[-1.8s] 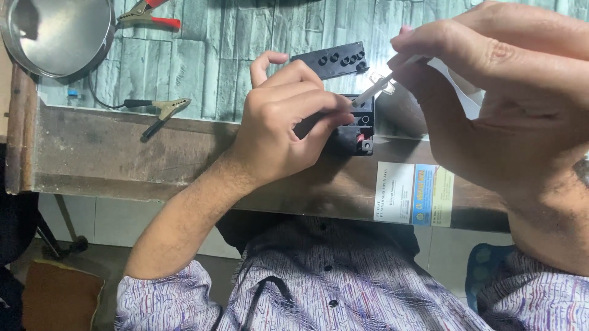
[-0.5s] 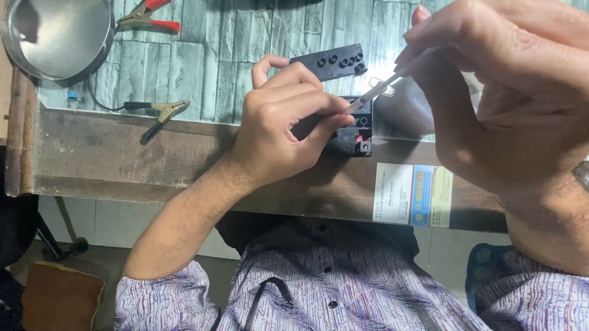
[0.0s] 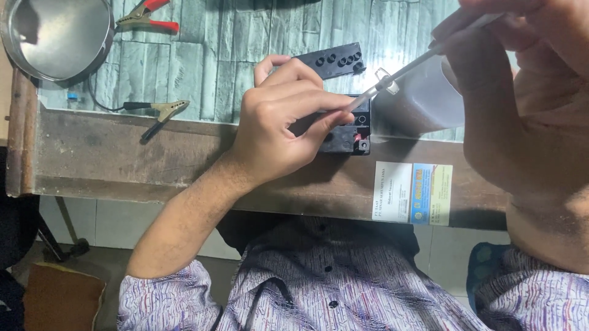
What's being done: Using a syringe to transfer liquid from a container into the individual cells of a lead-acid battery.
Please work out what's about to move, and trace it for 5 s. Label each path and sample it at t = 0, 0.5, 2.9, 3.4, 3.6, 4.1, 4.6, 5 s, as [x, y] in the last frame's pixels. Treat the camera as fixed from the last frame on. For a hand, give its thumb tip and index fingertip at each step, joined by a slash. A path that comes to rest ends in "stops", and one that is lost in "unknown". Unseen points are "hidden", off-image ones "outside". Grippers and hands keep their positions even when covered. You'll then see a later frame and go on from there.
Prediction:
clear plastic syringe with white plunger: [405, 70] [405, 68] [379, 49] [364, 60] [357, 64] [350, 65] [338, 67] [341, 67]
left hand: [351, 117]/[351, 113] [352, 116]/[353, 106] [345, 94]/[349, 88] [343, 107]/[339, 106] [343, 113]/[334, 113] [337, 117]/[330, 112] stops

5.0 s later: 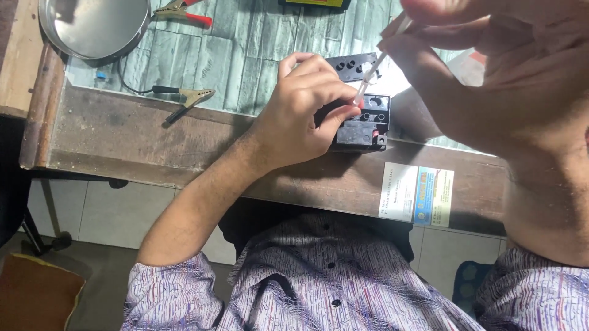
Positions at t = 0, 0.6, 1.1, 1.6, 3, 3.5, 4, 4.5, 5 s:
clear plastic syringe with white plunger: [378, 62] [375, 57] [395, 52] outside outside hidden hidden hidden hidden
left hand: [358, 111]/[356, 106] [360, 110]/[354, 105] [374, 104]/[366, 102] outside outside outside outside outside unknown
right hand: [394, 28]/[419, 15] [378, 21]/[407, 10] outside/[425, 1] outside outside outside outside outside outside

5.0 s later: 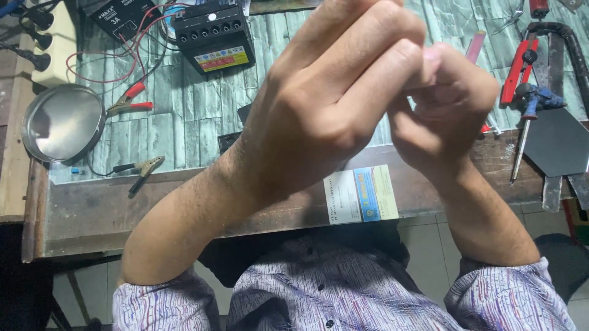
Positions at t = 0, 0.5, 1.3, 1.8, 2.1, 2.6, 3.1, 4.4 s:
clear plastic syringe with white plunger: hidden hidden [245, 96] [242, 106] [239, 109] [234, 113] [232, 116] hidden
left hand: [418, 41]/[399, 79] [405, 42]/[392, 76] [227, 96]/[225, 91] [219, 107]/[217, 102] [222, 110]/[218, 105] [215, 114]/[217, 111] [213, 115]/[214, 113] [222, 117]/[211, 121]
right hand: [393, 83]/[412, 96] [392, 66]/[406, 94] [252, 109]/[273, 98] [250, 119]/[268, 106] [246, 119]/[266, 109] [243, 125]/[262, 116] [238, 128]/[258, 116] [226, 139]/[242, 127]

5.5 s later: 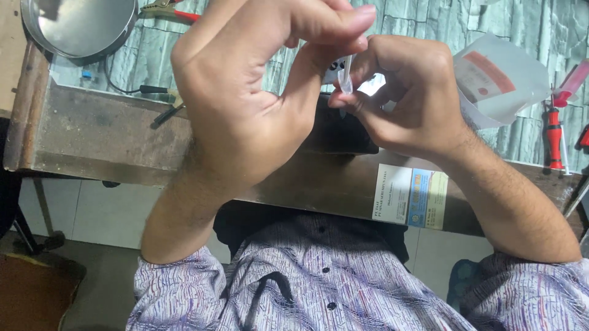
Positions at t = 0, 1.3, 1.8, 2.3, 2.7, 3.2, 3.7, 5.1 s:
left hand: [356, 17]/[360, 29] [363, 50]/[344, 80] [356, 20]/[355, 25] [359, 40]/[345, 71] [348, 18]/[349, 24] [334, 5]/[330, 9] [339, 10]/[333, 10] [337, 22]/[341, 38]

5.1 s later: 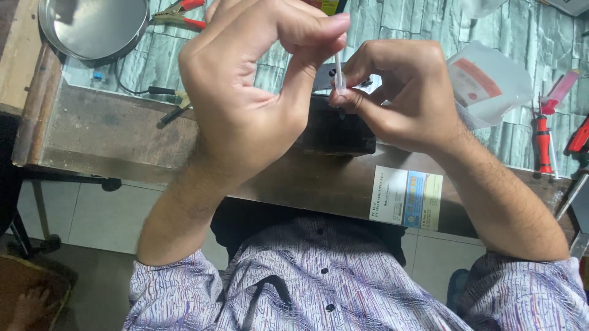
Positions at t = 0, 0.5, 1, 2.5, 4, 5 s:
clear plastic syringe with white plunger: [340, 80] [338, 77] [337, 74] [453, 41] outside [582, 68]
left hand: [333, 23]/[337, 37] [329, 15]/[323, 15] [332, 16]/[322, 13] [355, 31]/outside [561, 65]/outside unknown
right hand: [328, 94]/[346, 94] [326, 93]/[345, 90] [328, 91]/[335, 84] [466, 33]/[449, 27] outside [569, 89]/[524, 93]

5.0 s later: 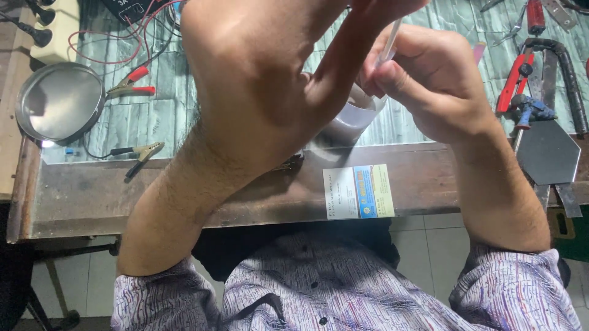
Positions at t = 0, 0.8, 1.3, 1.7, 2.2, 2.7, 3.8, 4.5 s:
clear plastic syringe with white plunger: [385, 55] [365, 56] [368, 80] [373, 56] [375, 51] [373, 57] hidden [426, 58]
right hand: [376, 73]/[365, 82] [351, 69]/[349, 68] [364, 68]/[359, 76] [361, 63]/[361, 74] [360, 59]/[359, 73] [365, 60]/[362, 73] [357, 79]/[358, 91] [433, 71]/[415, 70]

